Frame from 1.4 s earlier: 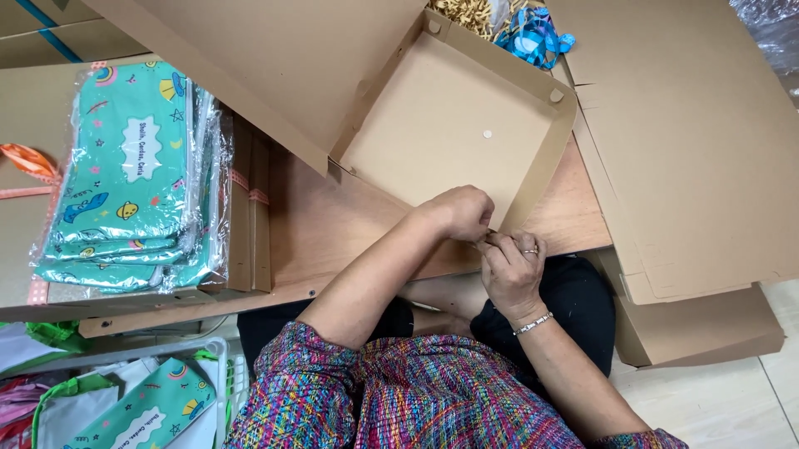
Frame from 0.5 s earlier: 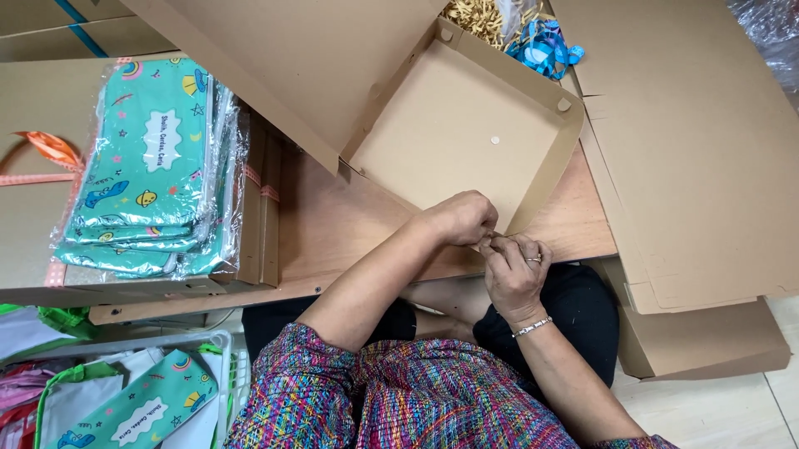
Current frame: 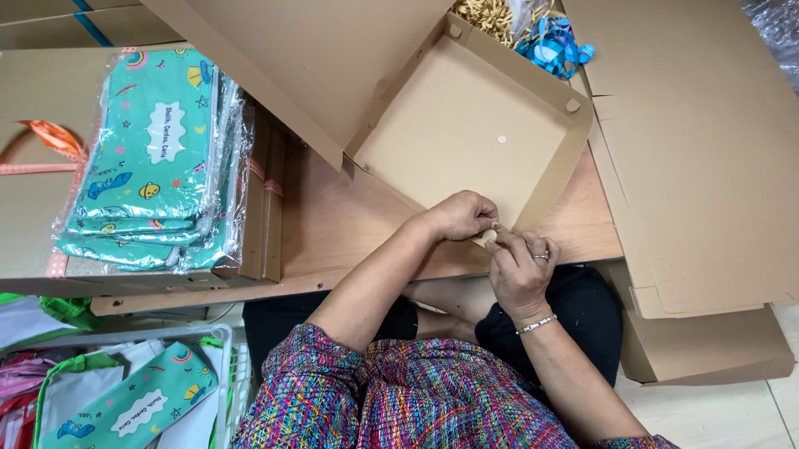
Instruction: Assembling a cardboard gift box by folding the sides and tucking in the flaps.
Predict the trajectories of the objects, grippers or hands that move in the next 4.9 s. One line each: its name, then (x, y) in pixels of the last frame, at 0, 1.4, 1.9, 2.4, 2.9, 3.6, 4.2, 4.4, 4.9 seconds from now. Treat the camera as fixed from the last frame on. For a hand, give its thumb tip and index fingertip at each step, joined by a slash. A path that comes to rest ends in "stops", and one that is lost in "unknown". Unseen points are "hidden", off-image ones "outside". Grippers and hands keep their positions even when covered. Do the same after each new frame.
left hand: (490, 228)/(491, 230) (479, 235)/(483, 231) (477, 233)/(481, 229) (480, 234)/(485, 231) (471, 238)/(482, 232) (466, 233)/(482, 223) stops
right hand: (491, 236)/(489, 246) (485, 234)/(483, 247) (485, 231)/(480, 241) (484, 233)/(479, 242) (484, 233)/(476, 240) (476, 241)/(479, 240) (490, 236)/(489, 229) (494, 243)/(488, 229) (475, 250)/(476, 236)

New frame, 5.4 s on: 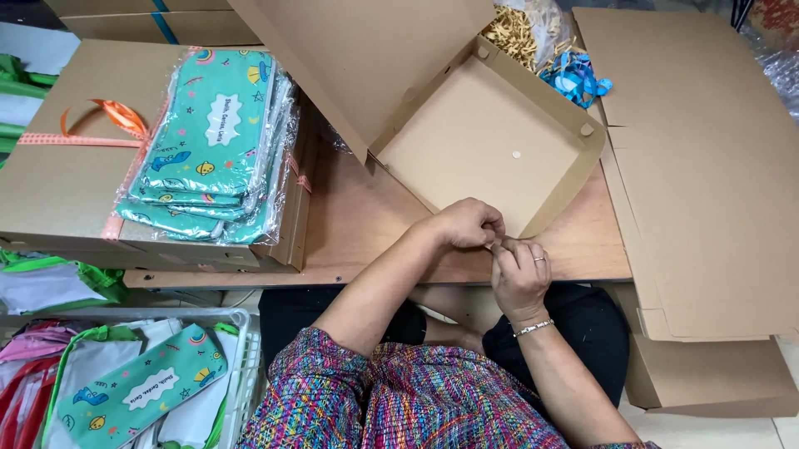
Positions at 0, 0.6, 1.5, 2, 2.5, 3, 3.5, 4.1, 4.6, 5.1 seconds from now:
right hand: (498, 243)/(492, 247) (496, 244)/(491, 249) (492, 244)/(486, 248) (492, 247)/(487, 251) (493, 262)/(490, 261) (501, 257)/(497, 250) (484, 267)/(494, 251) (490, 250)/(494, 249) (501, 251)/(503, 249) (498, 249)/(505, 251)

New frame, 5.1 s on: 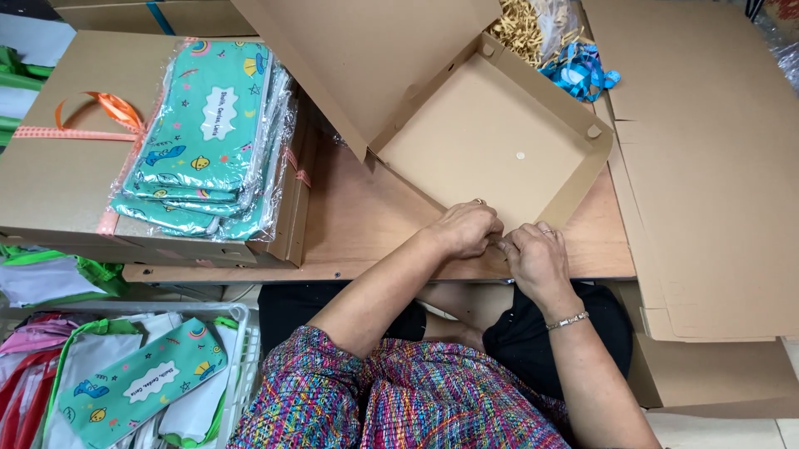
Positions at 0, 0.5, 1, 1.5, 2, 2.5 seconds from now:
left hand: (485, 240)/(486, 240) (486, 246)/(491, 244) (471, 219)/(489, 207) (457, 198)/(402, 188) (433, 192)/(375, 180) (390, 165)/(353, 143)
right hand: (499, 247)/(506, 250) (503, 253)/(509, 256) (496, 258)/(503, 247) (474, 249)/(489, 237) (537, 218)/(559, 194) (552, 229)/(560, 202)

